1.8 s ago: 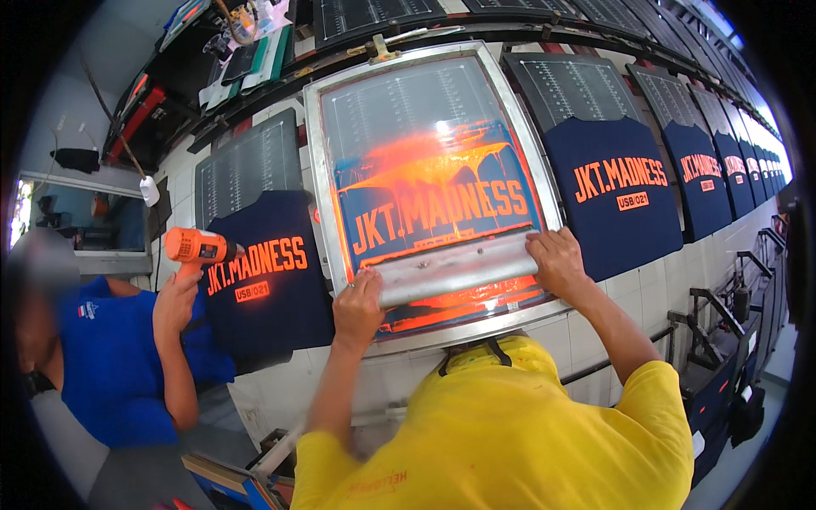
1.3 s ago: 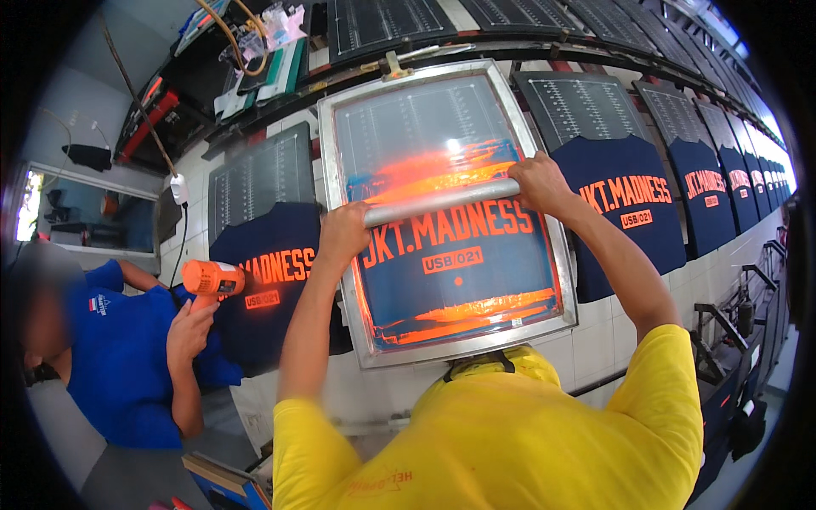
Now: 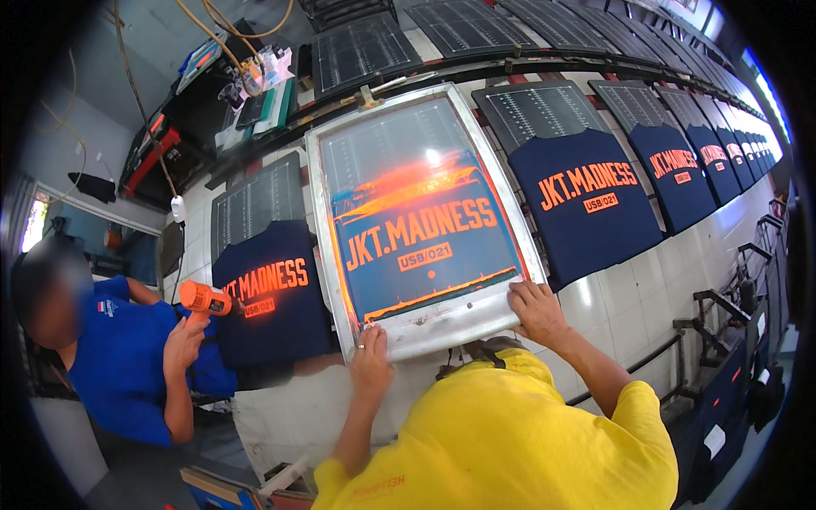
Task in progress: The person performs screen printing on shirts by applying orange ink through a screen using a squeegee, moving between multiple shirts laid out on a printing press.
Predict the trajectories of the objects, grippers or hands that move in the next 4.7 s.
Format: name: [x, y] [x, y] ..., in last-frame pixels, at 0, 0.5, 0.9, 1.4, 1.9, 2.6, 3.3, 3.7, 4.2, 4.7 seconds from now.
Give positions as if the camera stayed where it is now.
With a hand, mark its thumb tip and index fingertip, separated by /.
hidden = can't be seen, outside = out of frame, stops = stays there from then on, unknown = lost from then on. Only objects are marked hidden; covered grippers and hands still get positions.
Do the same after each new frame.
aluminium squeegee: [446, 325] [450, 322] [448, 329] [449, 325] [448, 325] [604, 283] [610, 271] stops
metal-framed printing screen: [418, 214] [418, 213] [417, 218] [417, 217] [411, 215] [562, 179] [566, 178] [561, 172] stops
left hand: [379, 357]/[382, 334] [350, 338]/[333, 321] [333, 326]/[335, 327] [331, 322]/[337, 325] [322, 320]/[329, 322] [499, 280]/[495, 280] [518, 272]/[511, 276] [515, 264]/[508, 266] [512, 266]/[505, 270] [514, 265]/[507, 273]
right hand: [514, 325]/[513, 297] [537, 272]/[541, 252] [537, 254]/[533, 248] [535, 251]/[533, 247] [536, 246]/[535, 257] [659, 218]/[655, 228] [656, 209]/[653, 219] [653, 204]/[652, 214] stops

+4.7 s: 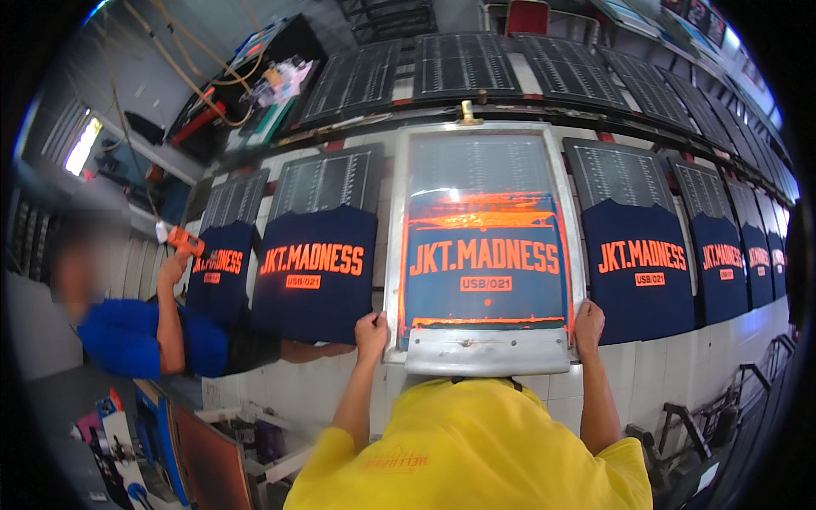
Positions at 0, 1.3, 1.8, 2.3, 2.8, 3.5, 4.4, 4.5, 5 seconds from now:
aluminium squeegee: [487, 351] [491, 325] [486, 210] [483, 242] [500, 317] [501, 246] [493, 349] stops
left hand: [384, 313]/[381, 317] [469, 360]/[481, 373] [471, 366]/[471, 384] [470, 364]/[472, 384] [469, 365]/[470, 383] [466, 369]/[467, 385] [468, 371]/[471, 376] [465, 375]/[468, 378] [379, 328]/[376, 319]
right hand: [587, 299]/[583, 307] [515, 340]/[513, 326] [501, 219]/[500, 209] [501, 253]/[499, 244] [519, 317]/[519, 310] [520, 250]/[520, 242] [502, 376]/[510, 347] [506, 371]/[515, 344] [586, 314]/[587, 305]

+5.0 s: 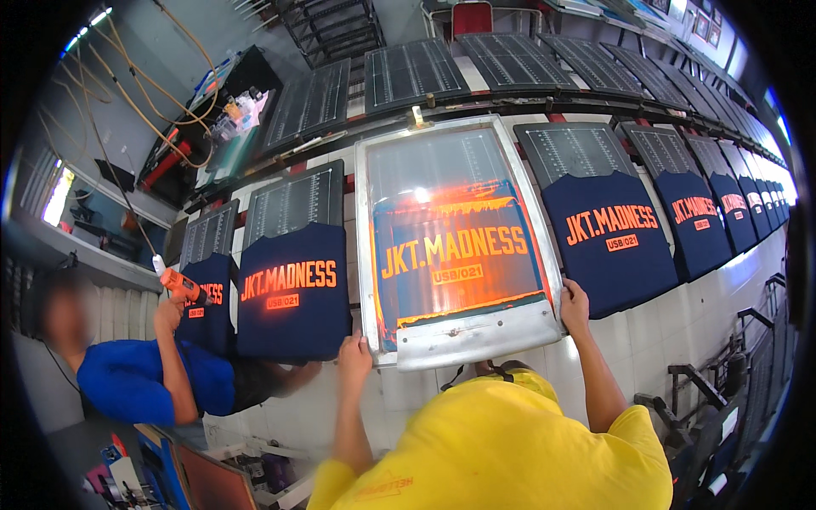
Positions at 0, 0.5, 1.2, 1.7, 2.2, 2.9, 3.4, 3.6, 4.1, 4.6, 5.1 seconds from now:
aluminium squeegee: [478, 337] [478, 337] [477, 330] [477, 335] [478, 332] [461, 232] [458, 302] [461, 335] [450, 274] [444, 234] [467, 336]
left hand: [362, 336]/[358, 329] [362, 337]/[361, 333] [404, 350]/[411, 336] [402, 344]/[408, 332] [401, 345]/[409, 330] [394, 253]/[398, 241] [381, 321]/[388, 306] [385, 353]/[393, 339] [378, 287]/[385, 273] [370, 250]/[376, 241] [392, 343]/[399, 329]
right hand: [564, 289]/[564, 280] [562, 285]/[561, 282] [550, 328]/[537, 303] [551, 329]/[549, 318] [552, 326]/[547, 314] [526, 218]/[524, 213] [537, 285]/[530, 277] [538, 322]/[532, 313] [524, 264]/[518, 257] [515, 226]/[512, 219] [543, 321]/[537, 308]

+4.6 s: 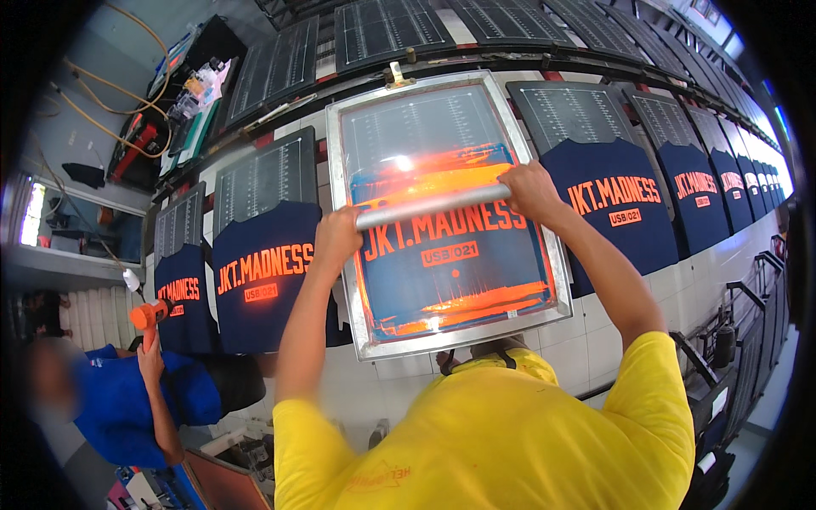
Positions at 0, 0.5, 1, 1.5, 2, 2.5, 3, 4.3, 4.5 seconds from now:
aluminium squeegee: [432, 207] [462, 318] [439, 211] [428, 174] [459, 312] [461, 323] [456, 328] [450, 321] [483, 322]
metal-framed printing screen: [441, 209] [441, 209] [441, 209] [441, 209] [441, 209] [441, 209] [441, 206] [440, 205] [474, 198]
left hand: [350, 229]/[357, 217] [382, 331]/[389, 316] [362, 232]/[369, 219] [343, 203]/[348, 196] [375, 333]/[384, 319] [396, 358]/[394, 332] [346, 322]/[344, 318] [329, 316]/[337, 318] [352, 317]/[359, 318]
right hand: [512, 196]/[510, 189] [544, 301]/[538, 289] [517, 199]/[513, 191] [520, 157]/[518, 151] [544, 303]/[539, 294] [529, 335]/[537, 304] [560, 271]/[559, 260] [559, 257]/[557, 248] [593, 253]/[589, 245]

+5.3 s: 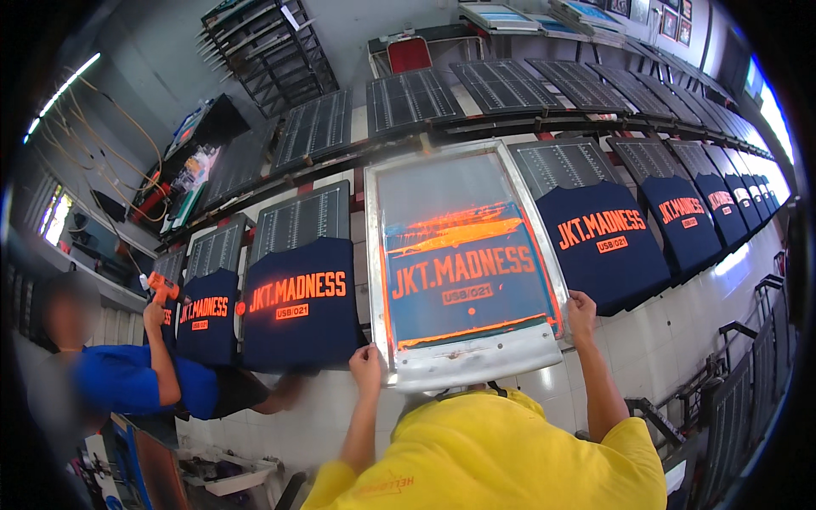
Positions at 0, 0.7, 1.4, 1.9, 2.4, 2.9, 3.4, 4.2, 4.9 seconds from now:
aluminium squeegee: [477, 358] [469, 339] [469, 349] [469, 349] [465, 339] [470, 326] [461, 247] [446, 224] [474, 273]
metal-framed printing screen: [459, 258] [452, 244] stops
left hand: [371, 345]/[372, 347] [367, 329]/[368, 333] [366, 335]/[365, 340] [369, 329]/[368, 340] [372, 345]/[377, 354] [461, 366]/[472, 367] [466, 361]/[472, 378] stops
right hand: [569, 299]/[567, 293] [560, 283]/[558, 277] [556, 285]/[554, 282] [558, 282]/[558, 275] [511, 335]/[503, 311] [496, 336]/[487, 321] [480, 251]/[475, 239] [463, 228]/[461, 221] [492, 269]/[491, 261]

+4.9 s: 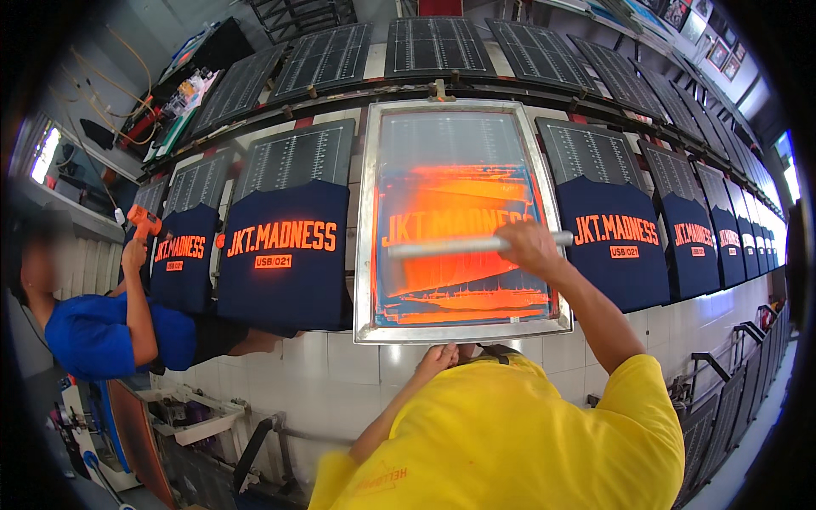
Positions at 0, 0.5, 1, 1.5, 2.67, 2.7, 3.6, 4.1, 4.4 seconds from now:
aluminium squeegee: [478, 246] [470, 220] [471, 321] [467, 323] [467, 323] [467, 323] [470, 317] [471, 313] [472, 302]
left hand: [452, 342]/[454, 360] [450, 343]/[451, 362] [453, 344]/[451, 360] [441, 359]/[446, 363] [352, 298]/[349, 300] [353, 299]/[348, 298] [392, 322]/[401, 306] [394, 319]/[404, 305] [393, 304]/[406, 287]
right hand: [501, 249]/[503, 241] [493, 227]/[493, 219] [490, 338]/[494, 317] [514, 317]/[525, 295] [560, 282]/[560, 278] [560, 283]/[561, 278] [547, 321]/[547, 314] [548, 318]/[548, 307] [548, 301]/[545, 290]

